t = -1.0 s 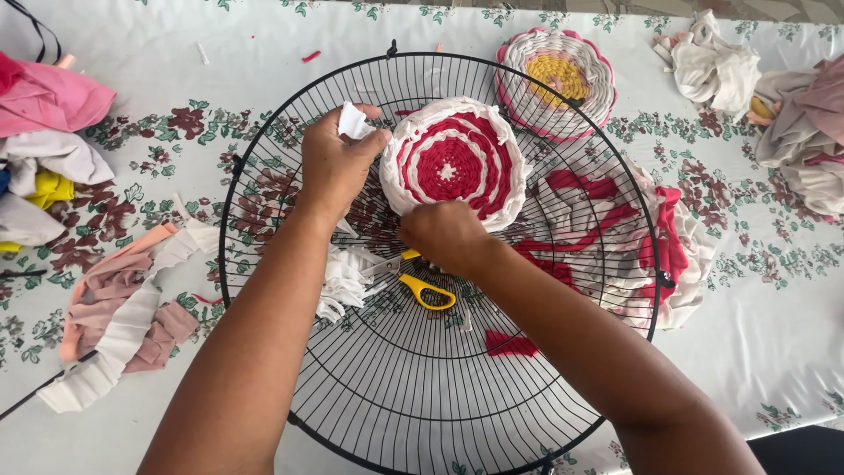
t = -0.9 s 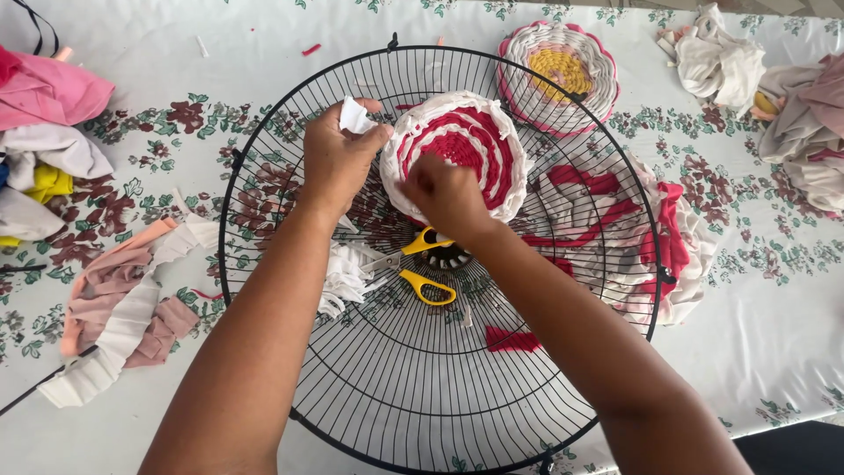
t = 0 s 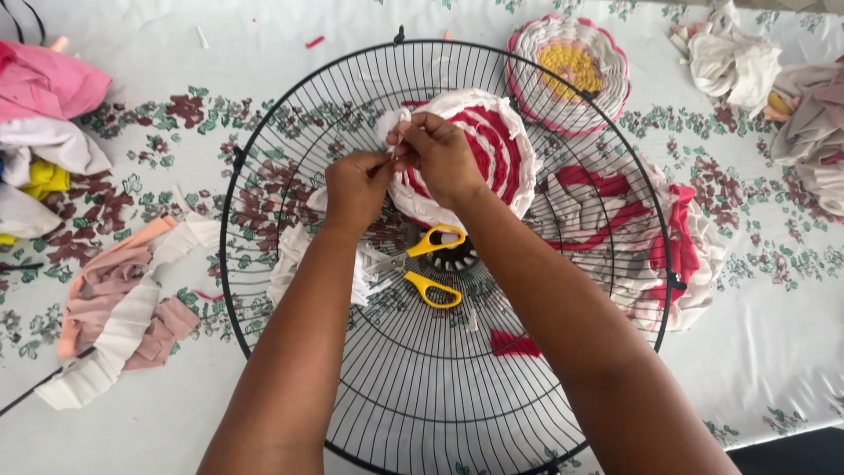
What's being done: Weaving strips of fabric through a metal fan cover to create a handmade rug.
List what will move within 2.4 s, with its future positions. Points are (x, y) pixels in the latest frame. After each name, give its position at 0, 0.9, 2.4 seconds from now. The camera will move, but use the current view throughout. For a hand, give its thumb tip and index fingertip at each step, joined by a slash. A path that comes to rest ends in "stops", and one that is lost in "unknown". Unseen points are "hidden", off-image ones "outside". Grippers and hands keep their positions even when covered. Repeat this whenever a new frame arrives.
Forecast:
yellow-handled scissors: (417, 268) (417, 275) (479, 287)
white fabric strip: (393, 129) (345, 173) (338, 175)
left hand: (386, 158)/(391, 158) (359, 187)/(352, 189) (349, 186)/(350, 181)
right hand: (405, 123)/(399, 129) (441, 290)/(420, 254) (504, 320)/(470, 270)

